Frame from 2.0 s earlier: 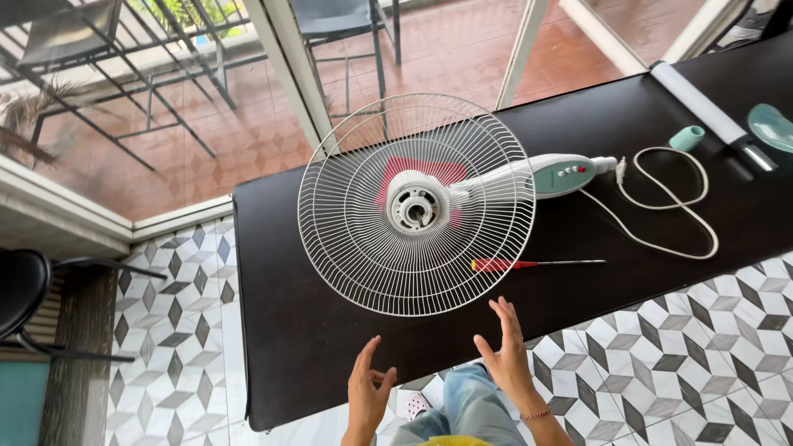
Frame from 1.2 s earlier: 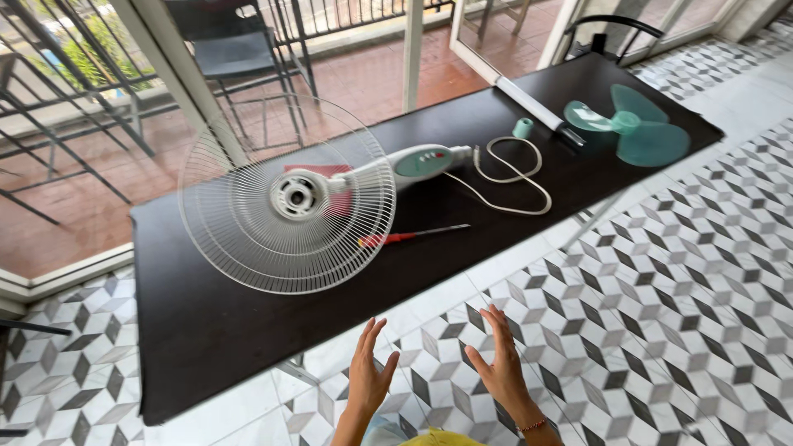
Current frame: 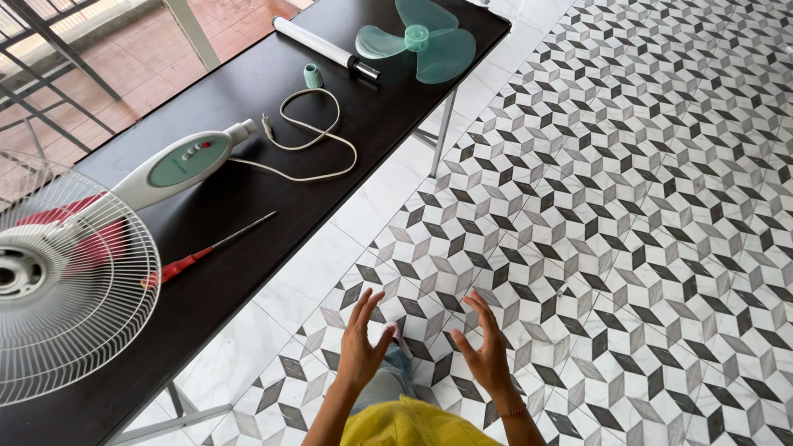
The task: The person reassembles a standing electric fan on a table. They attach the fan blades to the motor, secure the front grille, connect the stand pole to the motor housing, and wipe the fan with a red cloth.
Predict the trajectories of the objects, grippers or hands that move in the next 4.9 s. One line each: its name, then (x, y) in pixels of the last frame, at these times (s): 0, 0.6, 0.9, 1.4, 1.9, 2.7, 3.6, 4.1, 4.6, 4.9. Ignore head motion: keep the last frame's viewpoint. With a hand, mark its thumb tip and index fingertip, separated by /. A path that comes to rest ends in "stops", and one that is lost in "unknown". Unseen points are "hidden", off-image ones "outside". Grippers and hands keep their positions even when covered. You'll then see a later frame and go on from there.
translucent green three-blade fan propeller: (416, 38) (416, 38) (416, 38) (416, 38) (416, 38) (416, 38) (416, 38) (416, 38) (413, 28) (419, 15)
left hand: (393, 327)/(381, 291) (424, 210)/(412, 177) (467, 190)/(449, 162) (507, 173)/(482, 148) (486, 94)/(465, 68) (458, 34)/(438, 20) (434, 49)/(412, 43) (411, 42)/(391, 38) (408, 22)/(392, 17) (420, 9)/(404, 3)
right hand: (452, 332)/(465, 299) (478, 221)/(484, 198) (524, 195)/(521, 173) (554, 166)/(551, 131) (521, 105)/(515, 79) (492, 27)/(482, 13) (458, 35)/(441, 28) (446, 63)/(437, 49) (449, 57)/(443, 61) (455, 39)/(447, 48)

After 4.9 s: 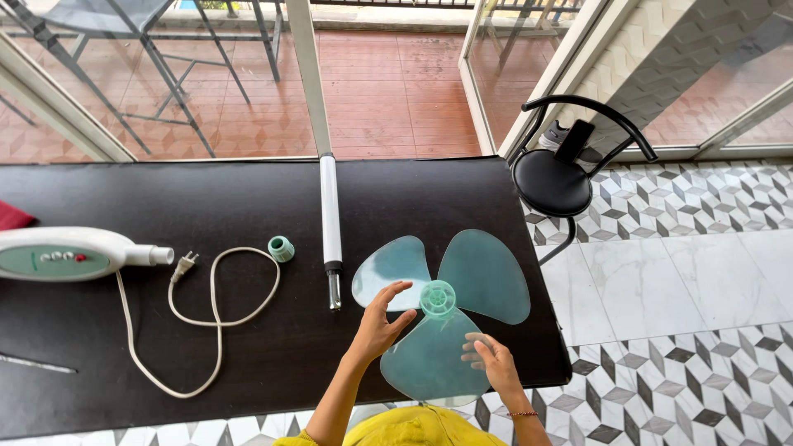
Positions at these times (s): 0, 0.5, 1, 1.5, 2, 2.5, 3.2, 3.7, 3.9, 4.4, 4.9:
translucent green three-blade fan propeller: (437, 297) (485, 293) (443, 352) (337, 430) outside (79, 436) outside outside outside outside outside
left hand: (416, 313)/(411, 284) (418, 357)/(403, 329) (412, 436)/(394, 416) outside outside outside outside outside outside outside outside
right hand: (478, 342)/(466, 337) (527, 347)/(514, 336) (506, 384)/(490, 376) (421, 436)/(404, 431) outside (215, 417)/(205, 420) (68, 397)/(71, 393) outside outside outside outside

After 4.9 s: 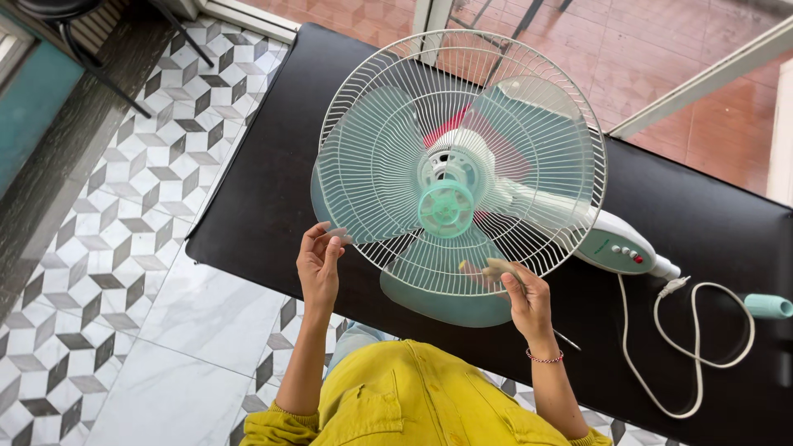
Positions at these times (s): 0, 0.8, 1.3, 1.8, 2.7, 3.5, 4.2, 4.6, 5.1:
translucent green three-blade fan propeller: (446, 208) (444, 211) (443, 206) (458, 222) (499, 365) outside (431, 409) (397, 329) (376, 284)
left hand: (335, 238)/(331, 226) (336, 207)/(336, 202) (334, 207)/(325, 193) (370, 231)/(351, 191) (423, 411)/(471, 339) outside/(458, 427) (399, 412)/(418, 370) (400, 362)/(383, 309) (379, 304)/(368, 262)
right hand: (503, 273)/(491, 261) (482, 281)/(475, 270) (487, 277)/(479, 266) (502, 298)/(498, 286) (569, 431)/(565, 422) outside outside (497, 399)/(504, 406) (536, 333)/(545, 325)

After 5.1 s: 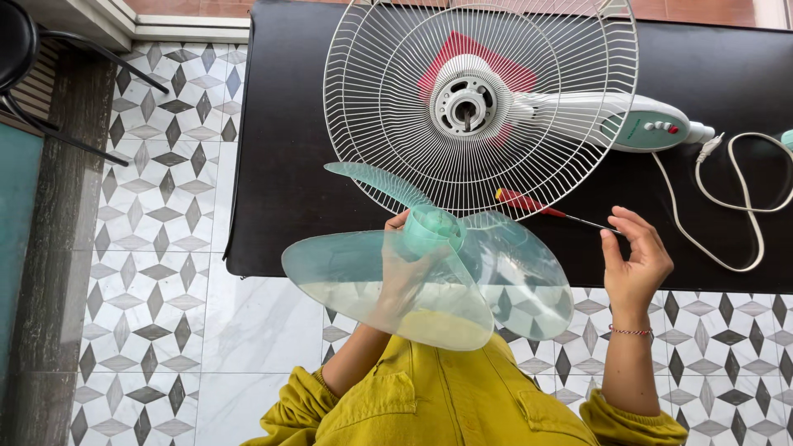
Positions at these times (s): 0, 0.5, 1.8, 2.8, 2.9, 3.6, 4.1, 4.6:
translucent green three-blade fan propeller: (432, 233) (438, 219) (458, 198) (459, 195) (459, 195) (464, 191) (459, 168) (476, 144)
left hand: (444, 250)/(415, 216) (452, 231)/(421, 203) (475, 209)/(438, 185) (478, 206)/(441, 181) (477, 206)/(441, 181) (485, 193)/(441, 182) (476, 171)/(442, 175) (446, 159)/(445, 150)
right hand: (603, 228)/(611, 217) (491, 151)/(489, 131) (476, 139)/(476, 113) (466, 139)/(459, 128) (465, 139)/(458, 128) (492, 130)/(485, 117) (595, 214)/(578, 174) (600, 152)/(588, 147)

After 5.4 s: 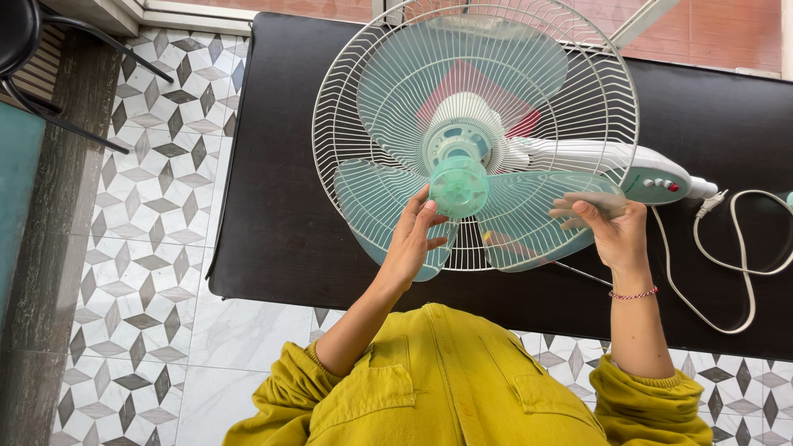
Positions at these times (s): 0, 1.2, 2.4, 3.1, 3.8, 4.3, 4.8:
translucent green three-blade fan propeller: (458, 187) (462, 188) (460, 191) (462, 180) (464, 170) (465, 162) (460, 167)
left hand: (431, 202)/(429, 186) (434, 201)/(432, 187) (435, 204)/(429, 189) (453, 207)/(432, 175) (455, 198)/(433, 164) (445, 192)/(424, 153) (422, 191)/(405, 150)
right hand: (576, 205)/(568, 197) (573, 209)/(564, 201) (560, 216)/(552, 209) (557, 202)/(551, 195) (556, 187)/(549, 183) (558, 172)/(567, 157) (554, 160)/(585, 137)

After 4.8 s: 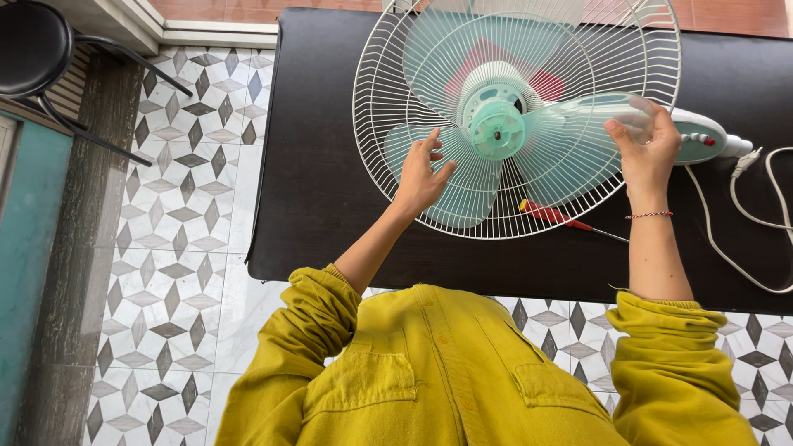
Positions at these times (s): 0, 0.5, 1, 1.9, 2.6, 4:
translucent green three-blade fan propeller: (497, 130) (493, 137) (488, 140) (475, 155) (474, 153) (489, 145)
left hand: (458, 160)/(438, 120) (479, 173)/(469, 149) (503, 173)/(465, 130) (479, 193)/(452, 154) (482, 191)/(455, 146) (377, 153)/(330, 121)
right hand: (597, 109)/(627, 85) (664, 112)/(683, 99) (680, 50)/(651, 19) (652, 102)/(613, 62) (645, 122)/(620, 60) (480, 174)/(489, 135)

